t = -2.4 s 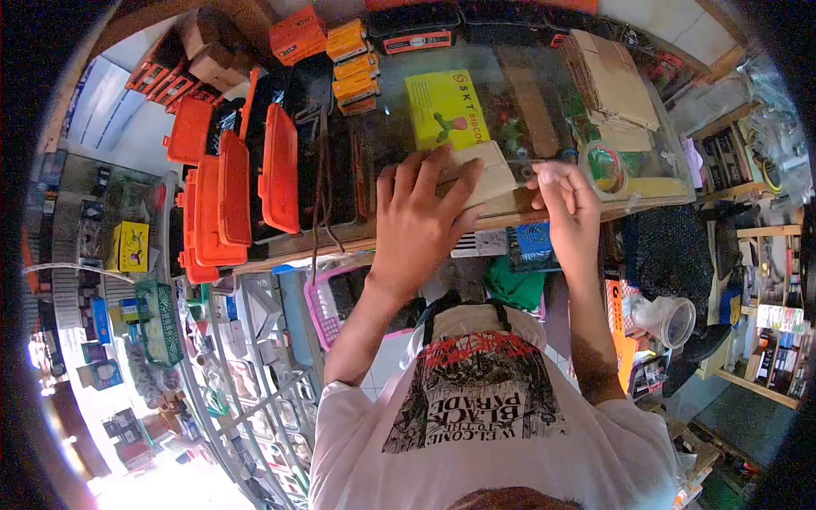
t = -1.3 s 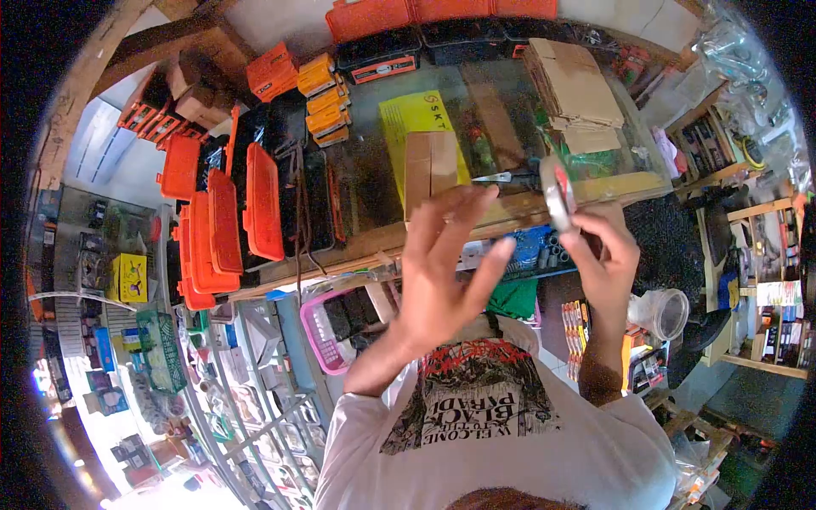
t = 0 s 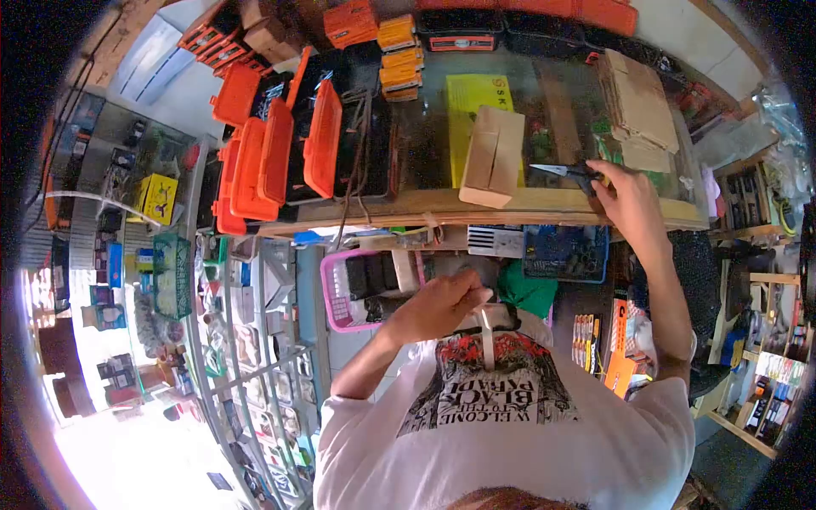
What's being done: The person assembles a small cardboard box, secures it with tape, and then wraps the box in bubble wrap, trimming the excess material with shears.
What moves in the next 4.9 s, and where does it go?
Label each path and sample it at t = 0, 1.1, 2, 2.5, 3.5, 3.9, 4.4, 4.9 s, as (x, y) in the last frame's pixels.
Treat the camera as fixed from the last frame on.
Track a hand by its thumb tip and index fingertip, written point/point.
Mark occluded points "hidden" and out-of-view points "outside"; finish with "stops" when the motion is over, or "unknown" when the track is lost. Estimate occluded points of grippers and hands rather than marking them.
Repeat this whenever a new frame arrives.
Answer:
roll of clear tape: (487, 338) (484, 331) (495, 311) (524, 279) (608, 222) (587, 204) (564, 186) (564, 186)
scissors with dark blue handles: (574, 172) (533, 313) (604, 182) (601, 168) stops
left hand: (487, 294)/(467, 294) (497, 287)/(477, 285) (503, 348)/(470, 256) (535, 320)/(504, 236) (603, 248)/(609, 170) (611, 230)/(616, 176) (505, 269)/(530, 235) (479, 217)/(485, 201)
right hand: (598, 183)/(593, 163) (561, 327)/(540, 309) (624, 204)/(623, 183) (559, 283)/(556, 238) (643, 242)/(646, 237) (614, 255)/(621, 243) (537, 259)/(562, 204) (511, 223)/(530, 196)

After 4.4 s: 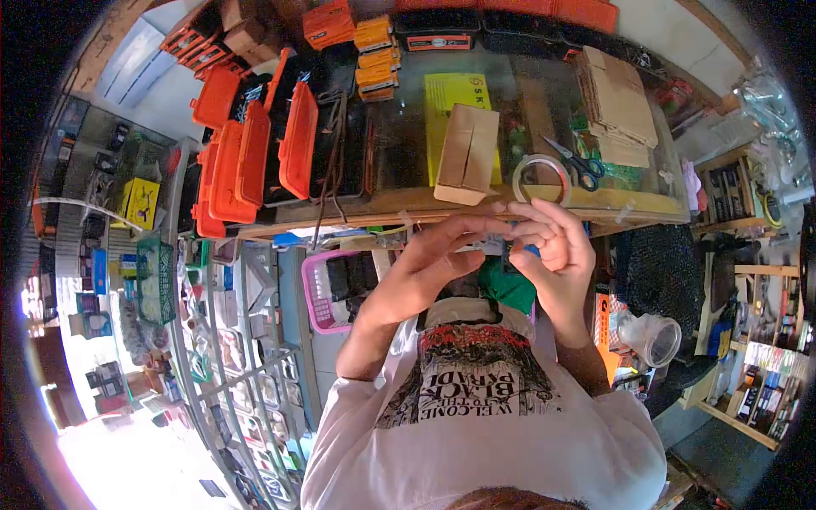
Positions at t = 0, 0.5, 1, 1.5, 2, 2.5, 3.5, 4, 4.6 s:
left hand: (478, 264)/(504, 231) (453, 214)/(458, 198) (448, 190)/(432, 147) (452, 179)/(452, 118) (449, 189)/(450, 126) (458, 203)/(458, 136) (451, 178)/(453, 120) (452, 183)/(452, 143) (450, 178)/(448, 117)
right hand: (511, 254)/(535, 199) (485, 220)/(503, 192) (479, 195)/(517, 168) (477, 203)/(510, 201) (483, 209)/(502, 198) (472, 214)/(463, 210) (466, 197)/(457, 200) stops

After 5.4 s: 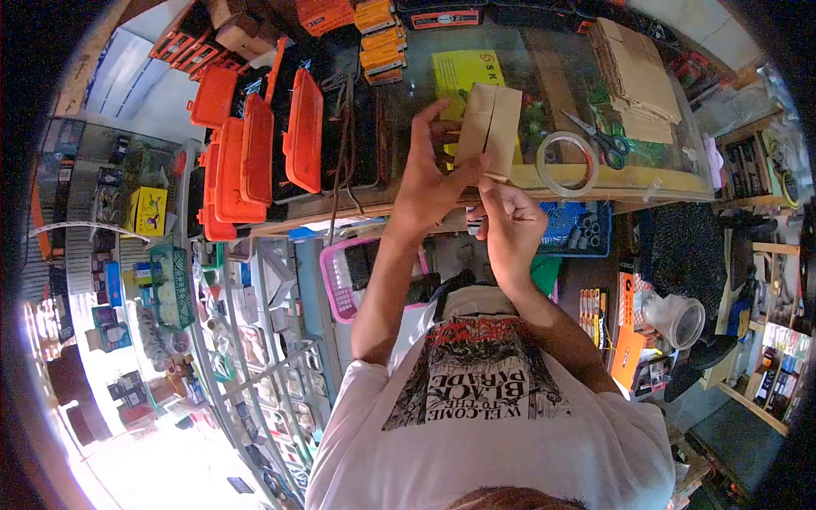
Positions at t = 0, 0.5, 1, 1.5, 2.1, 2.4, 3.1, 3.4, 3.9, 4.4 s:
left hand: (486, 159)/(448, 102) (488, 159)/(450, 106) (482, 143)/(455, 100) (480, 153)/(449, 97) (483, 158)/(458, 103) (469, 180)/(479, 158) (465, 179)/(476, 163) (466, 183)/(477, 161) (468, 184)/(481, 163) (429, 212)/(413, 197)
right hand: (486, 183)/(479, 184) (483, 183)/(490, 204) (497, 192)/(512, 188) (490, 181)/(493, 160) (489, 182)/(496, 163) (491, 181)/(497, 162) (495, 182)/(498, 164) (495, 182)/(498, 164) (501, 179)/(500, 161) (543, 145)/(539, 124)

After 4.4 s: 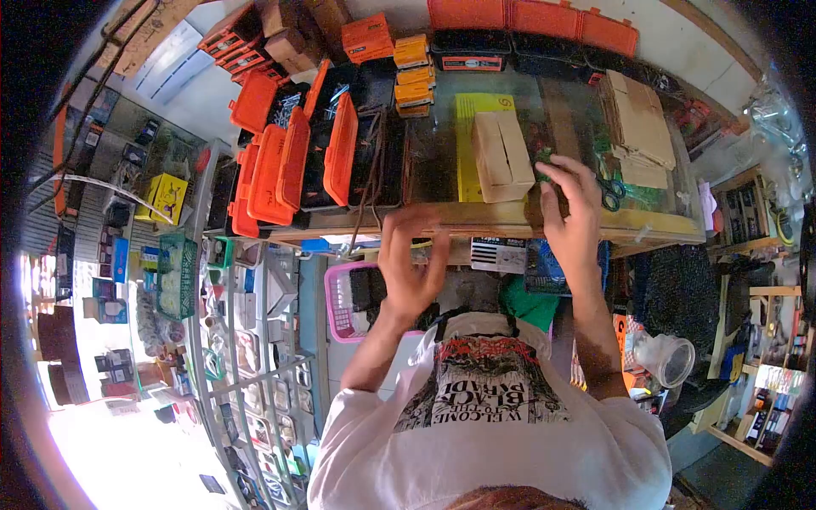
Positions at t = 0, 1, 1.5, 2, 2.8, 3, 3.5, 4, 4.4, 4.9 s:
black bubble wrap sheet: (672, 291) (672, 291) (672, 291) (672, 291) (672, 291) (680, 286) (693, 292) (651, 349) (580, 346) (551, 354)
crumpled bundle of black bubble wrap: hidden hidden hidden hidden hidden hidden hidden (755, 370) (755, 370) (689, 300)
left hand: (443, 234)/(432, 219) (432, 238)/(430, 232) (634, 262)/(635, 251) (648, 234)/(654, 222) (664, 250)/(670, 231) (668, 294)/(675, 277) (661, 312)/(647, 294) (651, 340)/(663, 318) (625, 339)/(625, 334) (589, 348)/(593, 336)
right hand: (547, 186)/(544, 167) (545, 255)/(559, 226) (590, 323)/(598, 310) (632, 353)/(640, 345) (705, 312)/(704, 306) (699, 313)/(700, 307) (707, 310)/(711, 306) (624, 447)/(622, 442) (632, 432)/(645, 405) (680, 317)/(683, 318)

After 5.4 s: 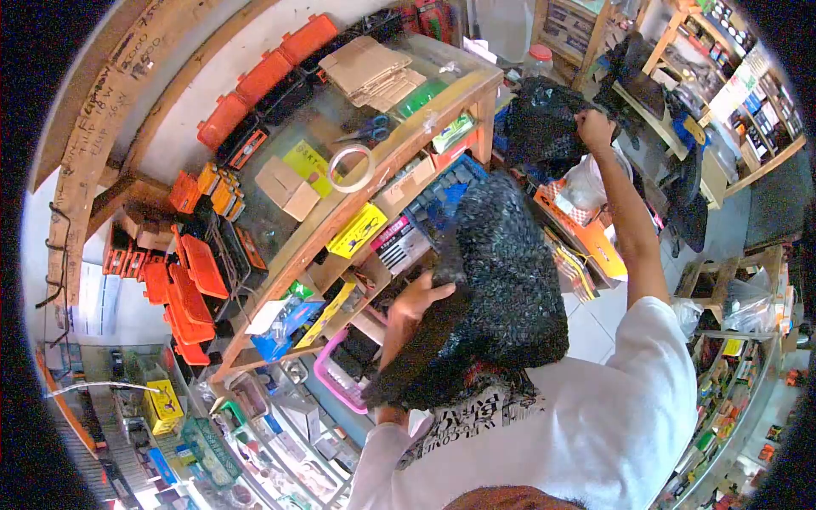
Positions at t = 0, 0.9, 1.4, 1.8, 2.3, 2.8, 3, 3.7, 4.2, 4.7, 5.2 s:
small brown cardboard box: (287, 189) (287, 189) (287, 189) (287, 189) (287, 189) (316, 164) (331, 153) (408, 102) (342, 131) (303, 147) (296, 146)
roll of clear tape: (351, 168) (351, 168) (351, 168) (343, 161) (423, 91) stops
black bubble wrap sheet: (485, 293) (323, 321) (319, 345) (322, 352) (359, 333) (319, 198) (311, 179) (296, 146) (312, 177) (316, 206) (326, 206)
left hand: (456, 288)/(456, 268) (324, 370)/(315, 348) (319, 415)/(305, 397) (331, 406)/(305, 389) (349, 409)/(345, 391) (250, 281)/(246, 262) (243, 240)/(247, 222) (262, 191)/(265, 186) (244, 193)/(223, 209) (400, 271)/(373, 227) (379, 287)/(374, 258)
right hand: (577, 120)/(580, 118) (364, 321)/(348, 296) (314, 257)/(298, 237) (351, 183)/(349, 172) (414, 111)/(415, 96) (309, 191)/(309, 161) (346, 153)/(346, 134) (433, 109)/(427, 73) (360, 131)/(349, 105) (320, 146)/(306, 121) (314, 147)/(298, 121)

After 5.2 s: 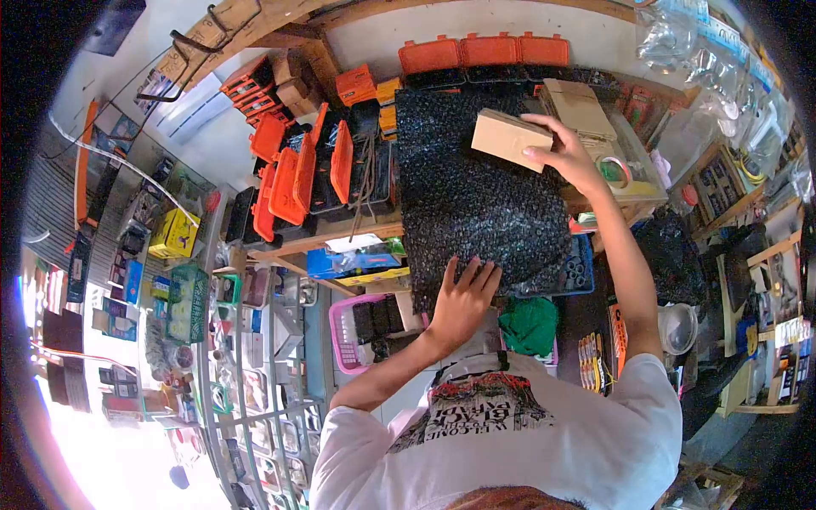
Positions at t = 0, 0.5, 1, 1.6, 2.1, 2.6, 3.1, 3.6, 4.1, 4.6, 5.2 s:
small brown cardboard box: (511, 139) (493, 155) (463, 152) (463, 152) (463, 152) (463, 152) hidden hidden hidden hidden hidden
scissors with dark blue handles: (552, 170) (552, 170) (552, 170) (552, 170) (552, 170) (544, 262) (527, 349) (506, 416) (494, 406) (497, 414) (497, 419)
black bubble wrap sheet: (479, 198) (504, 281) (484, 317) (472, 286) (469, 288) (470, 337) (468, 377) (467, 361) (466, 366) (465, 368) (470, 375)
left hand: (483, 296)/(497, 271) (475, 388)/(504, 373) (457, 377)/(474, 362) (429, 246)/(420, 239) (427, 283)/(419, 269) (481, 390)/(483, 379) (484, 412)/(482, 405) (472, 393)/(476, 381) (469, 408)/(480, 392) (472, 420)/(483, 401) (475, 432)/(489, 414)
right hand: (527, 153)/(524, 120) (509, 167)/(502, 132) (501, 219)/(491, 158) (523, 242)/(523, 229) (552, 213)/(551, 194) (566, 168)/(567, 162) (564, 183)/(565, 162) (503, 416)/(503, 429) (492, 415)/(494, 421) (498, 425)/(503, 430) (495, 429)/(504, 433)

